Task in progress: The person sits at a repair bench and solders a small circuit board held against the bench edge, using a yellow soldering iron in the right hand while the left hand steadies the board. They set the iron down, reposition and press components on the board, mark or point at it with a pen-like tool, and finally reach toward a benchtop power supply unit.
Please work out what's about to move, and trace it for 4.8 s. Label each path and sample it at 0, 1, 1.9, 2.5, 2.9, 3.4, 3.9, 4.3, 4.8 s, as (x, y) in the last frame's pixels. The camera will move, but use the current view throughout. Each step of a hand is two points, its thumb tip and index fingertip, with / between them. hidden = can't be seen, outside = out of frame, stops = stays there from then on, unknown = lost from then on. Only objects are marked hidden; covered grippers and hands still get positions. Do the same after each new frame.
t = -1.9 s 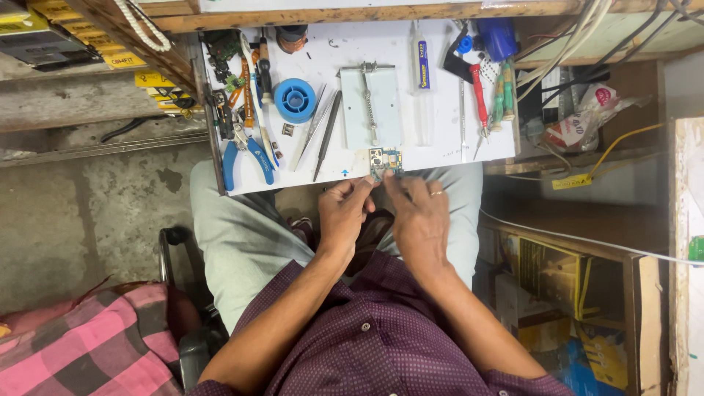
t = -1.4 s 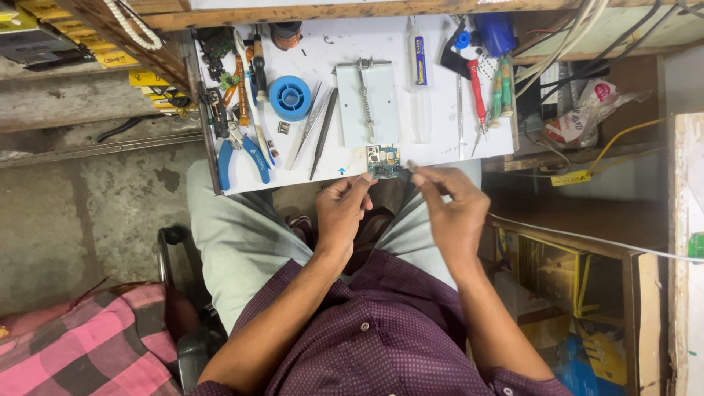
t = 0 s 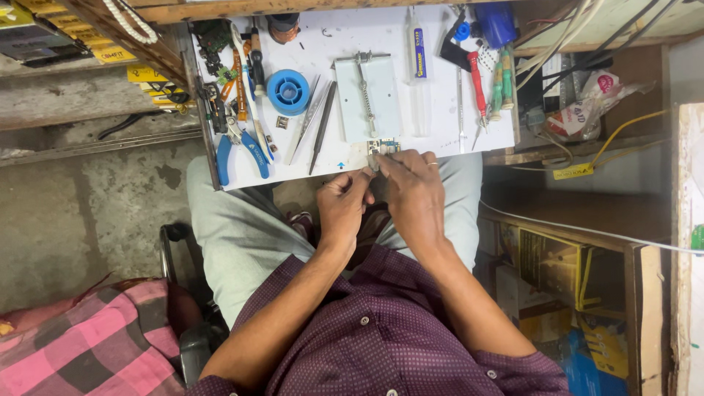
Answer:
small gray wiping rag: (374, 163) (387, 162) (384, 168) (386, 168) (387, 167) (388, 167) (471, 130) (455, 90) (449, 83)
left hand: (365, 172)/(375, 179) (364, 172)/(374, 182) (368, 175)/(378, 179) (373, 175)/(383, 180) (375, 174)/(385, 182) (375, 177)/(384, 181) (360, 199)/(367, 197) (345, 227)/(353, 222) (346, 233)/(352, 227)
right hand: (395, 178)/(382, 157) (406, 181)/(386, 157) (403, 175)/(396, 162) (402, 181)/(394, 166) (397, 178)/(389, 165) (418, 175)/(413, 166) (488, 134)/(495, 139) (478, 99)/(490, 96) (484, 108)/(497, 86)

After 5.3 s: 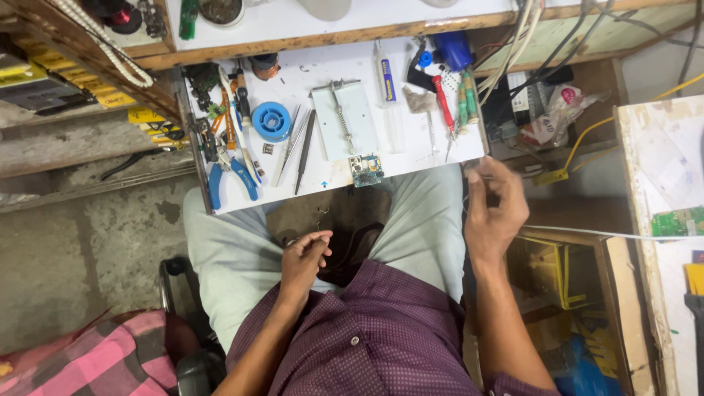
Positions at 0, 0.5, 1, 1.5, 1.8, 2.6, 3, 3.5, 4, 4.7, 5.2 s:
flux syringe with blue label: (389, 97) (389, 97) (389, 97) (405, 91) (423, 104) (431, 236) (434, 236) (428, 231) (427, 225) (468, 202) (467, 185)
left hand: (328, 236)/(334, 229) (342, 244)/(342, 253) (349, 259)/(348, 267) (347, 254)/(347, 261) (350, 253)/(352, 257) (395, 234)/(405, 236) (399, 232)/(407, 233) (393, 227)/(402, 231) (384, 219)/(396, 225) (408, 210)/(421, 218) (400, 218)/(412, 213)
right hand: (474, 175)/(481, 171) (460, 220)/(465, 217) (388, 154)/(389, 134) (396, 115)/(389, 100) (426, 127)/(419, 115) (492, 295)/(441, 249) (490, 291)/(439, 242) (441, 262)/(427, 238) (452, 264)/(424, 228) (456, 219)/(529, 235) (438, 199)/(521, 201)

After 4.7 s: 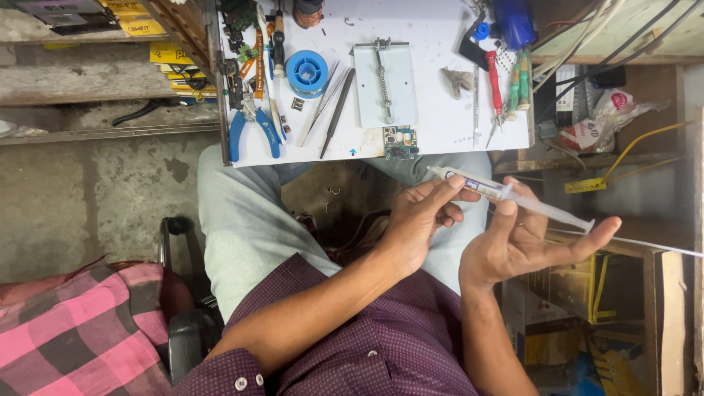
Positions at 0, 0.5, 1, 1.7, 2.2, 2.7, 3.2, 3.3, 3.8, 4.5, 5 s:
flux syringe with blue label: (504, 192) (504, 173) (483, 153) stops
left hand: (454, 181)/(466, 193) (440, 191)/(452, 189) (374, 183)/(367, 157) (383, 190)/(378, 156) (384, 190)/(378, 154) stops
right hand: (512, 198)/(604, 225) (494, 172)/(601, 183) (475, 153)/(562, 159) (472, 151)/(554, 155) stops

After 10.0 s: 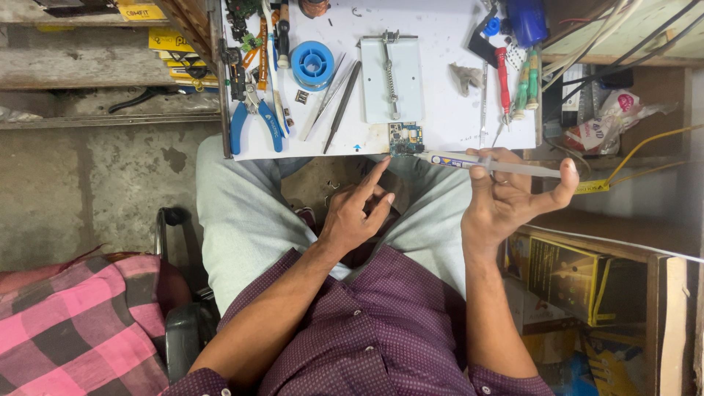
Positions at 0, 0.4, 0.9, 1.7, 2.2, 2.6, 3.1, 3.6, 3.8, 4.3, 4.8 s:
flux syringe with blue label: (486, 165) (485, 164) (482, 163) (480, 155) (482, 151) (481, 152) (481, 158) (482, 151) stops
right hand: (479, 164)/(560, 170) (478, 163)/(558, 169) (475, 161)/(557, 166) (472, 154)/(557, 157) (474, 151)/(558, 155) (474, 150)/(557, 154) (473, 157)/(556, 159) (473, 150)/(558, 154) stops

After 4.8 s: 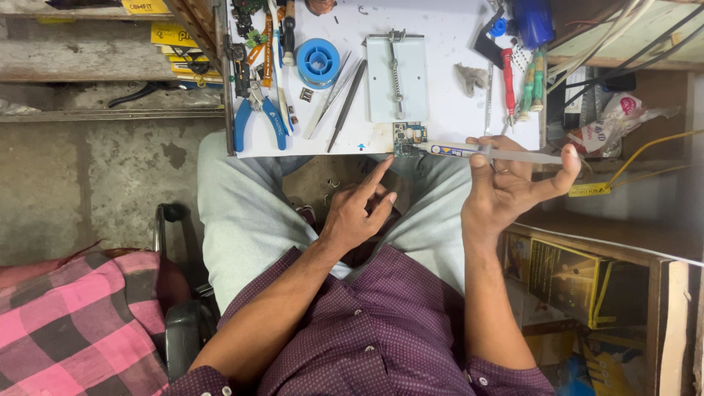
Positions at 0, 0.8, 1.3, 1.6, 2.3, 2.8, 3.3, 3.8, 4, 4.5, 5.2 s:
flux syringe with blue label: (487, 153) (498, 147) (506, 166) (511, 187) (499, 186) (506, 156) (492, 143) (563, 184) (564, 199) (523, 171) (504, 153)
left hand: (392, 197)/(387, 156) (400, 193)/(395, 146) (381, 221)/(376, 184) (347, 239)/(346, 227) (253, 226)/(262, 231) (237, 184)/(236, 168) (25, 168)/(56, 102) outside/(76, 203) (282, 195)/(292, 227) (417, 180)/(402, 157) (410, 171)/(403, 145)
right hand: (478, 152)/(563, 158) (490, 149)/(585, 157) (497, 171)/(537, 164) (503, 188)/(518, 182) (501, 201)/(492, 177) (511, 158)/(510, 139) (512, 148)/(501, 130) (558, 176)/(618, 181) (549, 197)/(672, 212) (510, 166)/(615, 175) (491, 149)/(577, 152)

